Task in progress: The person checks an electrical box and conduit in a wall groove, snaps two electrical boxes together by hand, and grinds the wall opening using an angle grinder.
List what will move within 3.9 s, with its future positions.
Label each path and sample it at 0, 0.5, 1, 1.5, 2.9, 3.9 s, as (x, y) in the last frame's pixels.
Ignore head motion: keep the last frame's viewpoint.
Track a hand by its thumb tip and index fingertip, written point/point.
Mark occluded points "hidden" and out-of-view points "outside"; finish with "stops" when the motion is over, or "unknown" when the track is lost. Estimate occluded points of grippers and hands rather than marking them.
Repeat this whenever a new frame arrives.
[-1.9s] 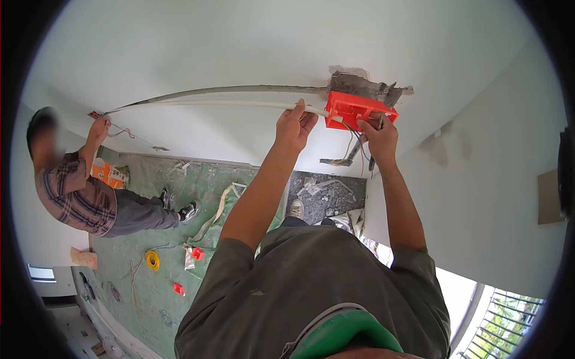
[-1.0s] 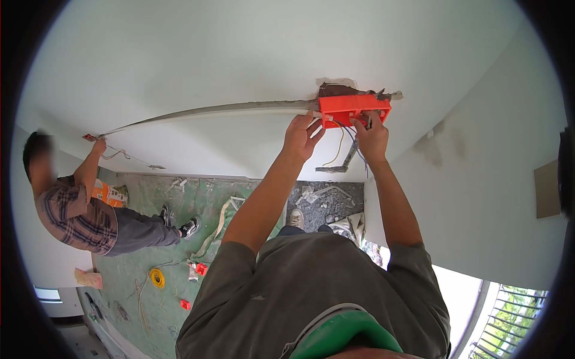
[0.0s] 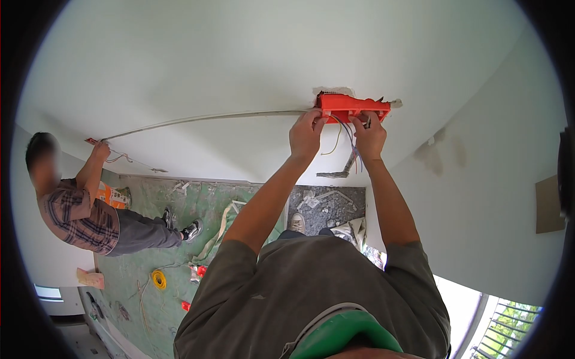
long white conduit with wires: (207, 117) (205, 117) (132, 171) stops
black pliers: (367, 122) (370, 125) (370, 138) hidden hidden (288, 342)
left hand: (324, 120)/(321, 115) (323, 125)/(319, 120) (317, 146)/(312, 139) (265, 229)/(263, 230) (301, 347)/(300, 348) outside
right hand: (354, 117)/(362, 114) (355, 122)/(365, 116) (359, 131)/(367, 124) (368, 246)/(370, 246) (376, 287)/(375, 288) (292, 343)/(291, 339)

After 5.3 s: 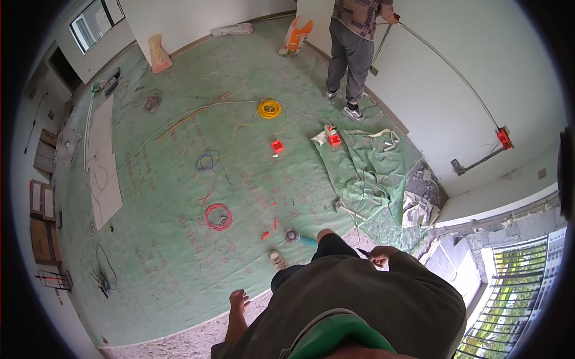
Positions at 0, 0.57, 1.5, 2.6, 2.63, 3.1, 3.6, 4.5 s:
black pliers: (366, 254) (378, 169) (406, 34) (407, 32) (407, 32) (404, 31) hidden hidden
left hand: (244, 290)/(244, 290) (252, 233)/(251, 234) (276, 160)/(273, 164) (317, 115)/(314, 120) (319, 114)/(316, 119) (334, 110)/(329, 113) (343, 110)/(341, 114) (319, 156)/(324, 157)
right hand: (370, 261)/(372, 263) (383, 164)/(379, 167) (413, 35)/(409, 37) (413, 34)/(410, 34) (413, 34)/(410, 34) (412, 34)/(409, 34) (389, 86)/(390, 85) (382, 104)/(378, 104)

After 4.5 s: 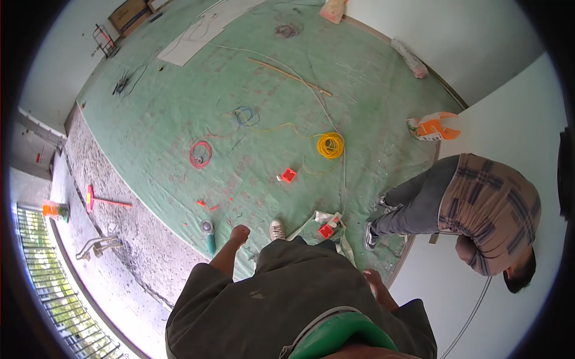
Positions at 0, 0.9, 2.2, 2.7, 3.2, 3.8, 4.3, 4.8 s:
left hand: (248, 231)/(247, 237) (226, 250)/(228, 250) (135, 146)/(136, 148) (147, 153)/(147, 155) (141, 130)/(141, 130) (141, 124)/(141, 124) (125, 137)/(126, 137) (118, 147)/(120, 145)
right hand: (361, 280)/(361, 273) (327, 212)/(327, 212) (227, 170)/(228, 171) (220, 190)/(219, 190) (183, 212)/(187, 212) (124, 216)/(125, 216) (141, 237)/(142, 235) (132, 237)/(135, 238)

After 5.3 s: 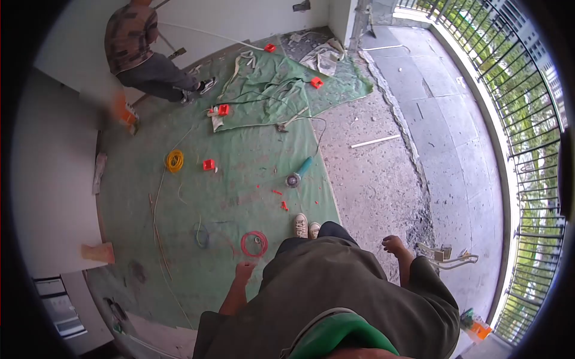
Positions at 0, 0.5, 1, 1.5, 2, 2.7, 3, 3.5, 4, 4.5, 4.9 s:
red electrical box: (316, 83) (316, 83) (316, 83) (316, 83) (316, 83) (316, 83) (316, 83) (313, 84) (307, 47) (293, 27) (293, 22)
left hand: (254, 265)/(253, 266) (276, 195)/(276, 196) (327, 170)/(323, 173) (332, 118)/(330, 121) (321, 80)/(321, 84) (351, 71)/(352, 74) (326, 62)/(327, 64) (331, 58)/(331, 59) (298, 45)/(300, 49) (290, 24)/(289, 27) (269, 42)/(267, 45)
right hand: (382, 243)/(383, 241) (381, 273)/(380, 271) (434, 161)/(433, 161) (424, 112)/(424, 114) (393, 55)/(392, 57) (328, 23)/(329, 23) (318, 35)/(316, 36) (315, 81)/(307, 81) (304, 39)/(301, 46) (290, 17)/(286, 24) (291, 16)/(287, 21)

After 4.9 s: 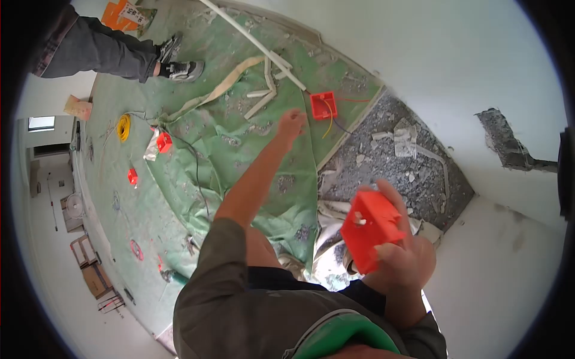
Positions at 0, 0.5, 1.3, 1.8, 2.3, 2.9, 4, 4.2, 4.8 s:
red electrical box: (323, 105) (337, 123) (237, 166) (224, 182) (221, 191) (221, 195) (231, 190) (232, 190) (238, 190)
red electrical box: (372, 230) (394, 275) (313, 200) (266, 192) (268, 195) (272, 193) (275, 192) (275, 191) (282, 188)
left hand: (306, 114)/(305, 110) (330, 127)/(326, 126) (222, 163)/(232, 151) (207, 178)/(217, 169) (202, 185)/(212, 176) (204, 190)/(210, 188) (214, 184)/(221, 184) (215, 184)/(222, 184) (221, 183)/(223, 174)
right hand: (377, 252)/(380, 188) (436, 296)/(416, 229) (335, 207)/(305, 183) (265, 184)/(263, 175) (260, 186)/(268, 179) (266, 184)/(273, 180) (269, 182)/(274, 180) (270, 182)/(274, 180) (276, 179)/(279, 177)

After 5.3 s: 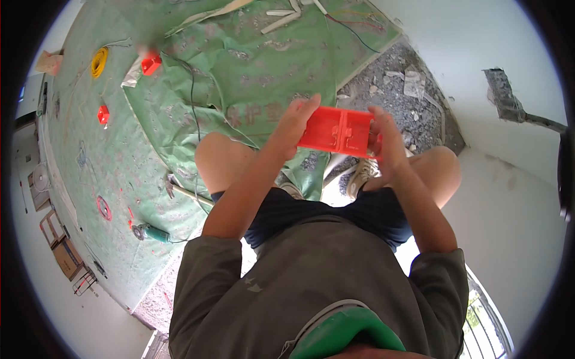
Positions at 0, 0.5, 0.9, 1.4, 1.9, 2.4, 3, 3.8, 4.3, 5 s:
red electrical box: (321, 128) (320, 161) (320, 160) (320, 160) (322, 156) (309, 195) (306, 187) (320, 206) (317, 131) (322, 22)
red electrical box: (361, 135) (360, 167) (360, 166) (358, 164) (359, 162) (362, 186) (367, 185) (365, 195) (377, 130) (342, 37)
left hand: (314, 101)/(319, 108) (318, 129)/(320, 138) (321, 131)/(321, 140) (322, 130)/(320, 140) (326, 130)/(323, 140) (325, 176)/(314, 162) (329, 155)/(328, 155) (338, 174)/(332, 177) (323, 98)/(324, 97) (183, 213)/(183, 210)
right hand: (381, 109)/(367, 111) (377, 147)/(364, 151) (375, 145)/(359, 149) (372, 143)/(357, 148) (370, 143)/(359, 149) (378, 169)/(363, 163) (378, 163)/(367, 167) (376, 173)/(364, 179) (389, 129)/(383, 114) (361, 63)/(368, 60)

